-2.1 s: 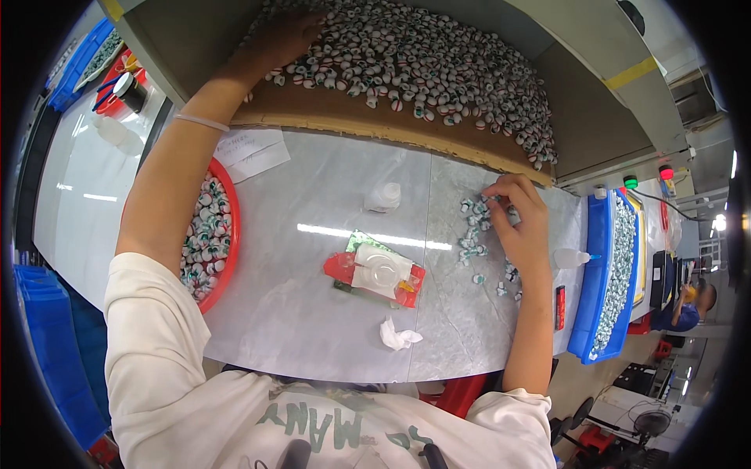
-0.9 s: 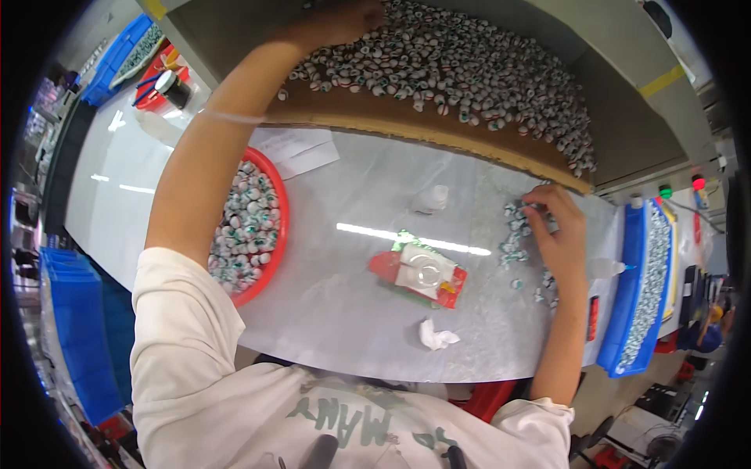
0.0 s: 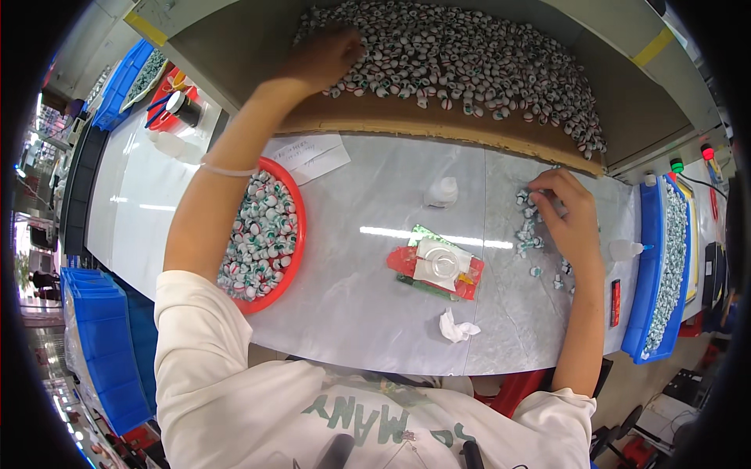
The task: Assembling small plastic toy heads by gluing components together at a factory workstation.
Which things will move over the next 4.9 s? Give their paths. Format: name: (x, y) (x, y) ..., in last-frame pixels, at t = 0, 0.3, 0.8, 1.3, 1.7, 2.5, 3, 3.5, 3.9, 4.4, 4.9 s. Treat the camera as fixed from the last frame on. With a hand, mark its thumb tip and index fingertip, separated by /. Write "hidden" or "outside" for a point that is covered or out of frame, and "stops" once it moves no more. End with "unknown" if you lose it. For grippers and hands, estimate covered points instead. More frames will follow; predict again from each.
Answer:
left hand: (364, 54)/(358, 48) (449, 63)/(449, 39) (395, 43)/(395, 24) (376, 45)/(367, 29) (431, 40)/(410, 27) (433, 61)/(437, 42) (384, 59)/(402, 48) (414, 49)/(403, 30) (436, 59)/(427, 40) (438, 69)/(443, 46) (374, 67)/(382, 48)

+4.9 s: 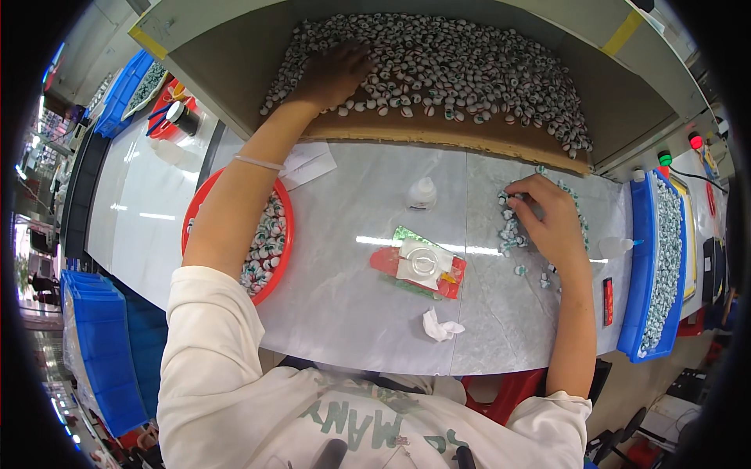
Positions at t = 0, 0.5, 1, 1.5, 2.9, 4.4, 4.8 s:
left hand: (362, 78)/(369, 59) (328, 63)/(314, 46) (353, 54)/(338, 43) (382, 61)/(381, 45) (372, 65)/(374, 48) (389, 77)/(377, 57) (413, 78)/(418, 64)

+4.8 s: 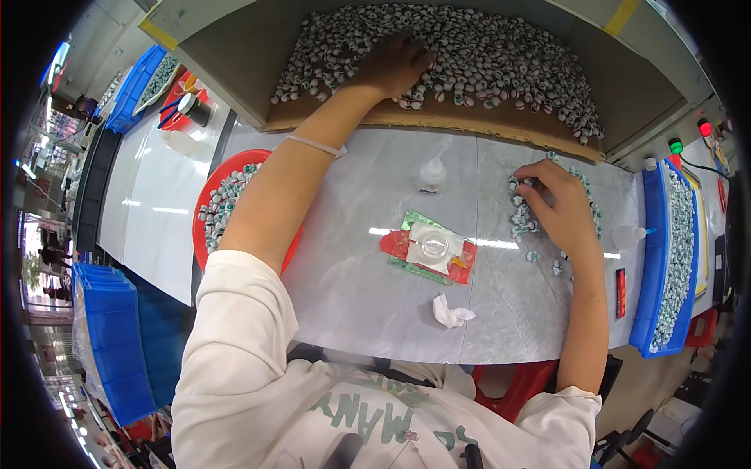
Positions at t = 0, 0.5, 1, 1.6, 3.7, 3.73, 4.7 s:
left hand: (424, 67)/(429, 53) (370, 65)/(381, 49) (423, 70)/(426, 47) (445, 75)/(455, 54) (467, 73)/(458, 45) (468, 74)/(460, 47) (348, 56)/(348, 39)

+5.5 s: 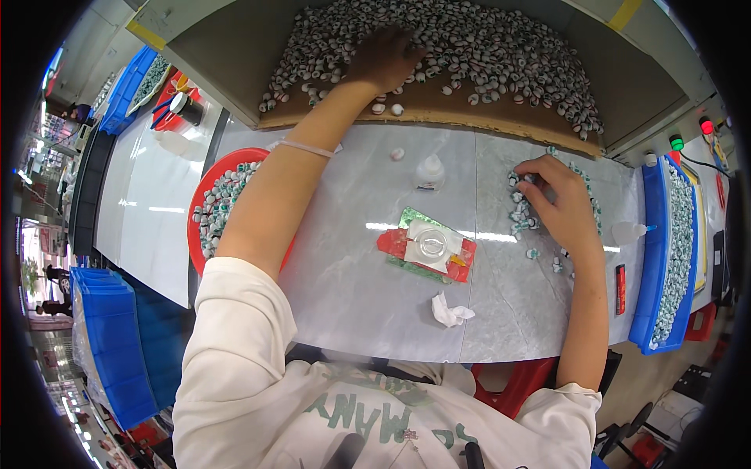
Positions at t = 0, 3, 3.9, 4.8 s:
left hand: (424, 51)/(409, 32) (421, 74)/(431, 55) (418, 57)/(415, 29) (413, 55)/(398, 37)

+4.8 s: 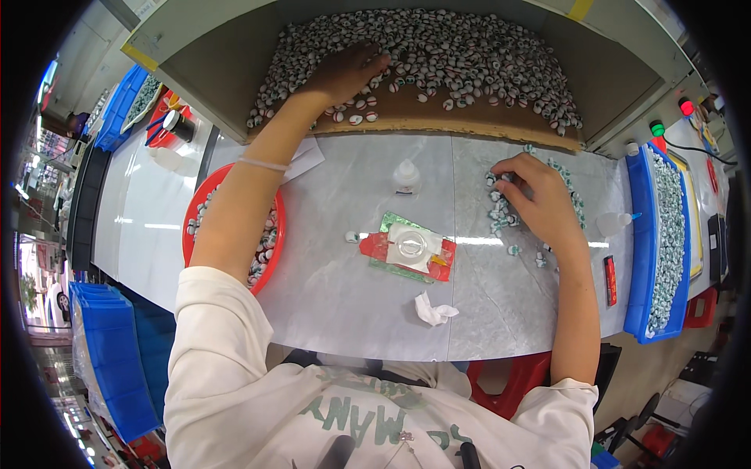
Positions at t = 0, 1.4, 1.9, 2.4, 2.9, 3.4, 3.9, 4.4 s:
white toy head with red stripe: (352, 237) (352, 237) (352, 237) (352, 237) (347, 242) (377, 332) (374, 332) (379, 352)
small toy body with black collar: hidden hidden hidden hidden hidden (529, 150) (528, 163) (449, 242)
left hand: (389, 64)/(376, 48) (441, 56)/(421, 38) (440, 51)/(417, 27) (366, 130)/(359, 128) (343, 247)/(347, 233) (379, 342)/(378, 322) (375, 339)/(380, 322) (379, 363)/(382, 346)
right hand: (507, 185)/(504, 172) (505, 187)/(503, 174) (506, 184)/(504, 172) (516, 176)/(514, 164) (524, 167)/(523, 155) (537, 158)/(536, 147) (534, 169)/(533, 155) (457, 253)/(454, 233)

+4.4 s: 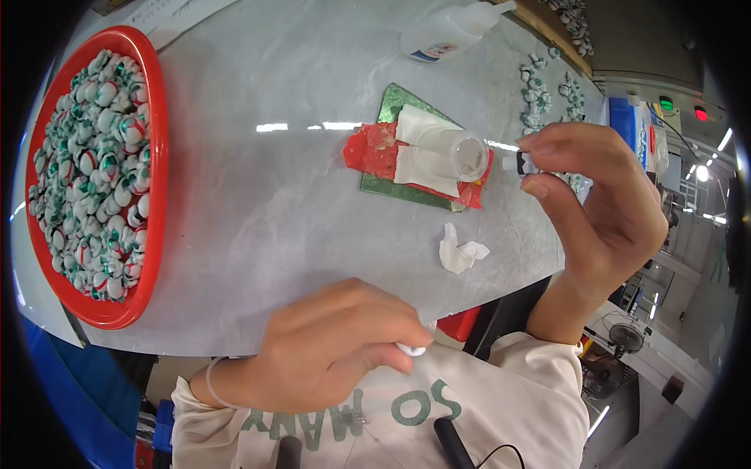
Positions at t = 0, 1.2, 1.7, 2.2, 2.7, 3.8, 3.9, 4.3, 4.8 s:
white toy head with red stripe: (411, 347) (433, 349) (418, 337) (413, 333) (404, 335) (401, 330) (404, 327) (401, 329) (406, 321)
small toy body with black collar: (524, 163) (521, 157) (545, 211) (484, 334) (458, 334) (426, 326) (427, 325) (424, 324) (432, 314)
left hand: (418, 365)/(415, 338) (434, 378)/(437, 333) (421, 368)/(413, 313) (425, 370)/(406, 306) (426, 361)/(378, 286) (383, 313)/(381, 323) (386, 310)/(380, 323) (384, 312)/(374, 326) (426, 338)/(403, 299)
right hand: (530, 180)/(552, 156) (535, 170)/(542, 152) (553, 240)/(567, 206) (474, 366)/(516, 334) (436, 352)/(486, 345) (416, 331)/(455, 339) (418, 326)/(456, 335) (421, 317)/(455, 334) (428, 321)/(466, 321)

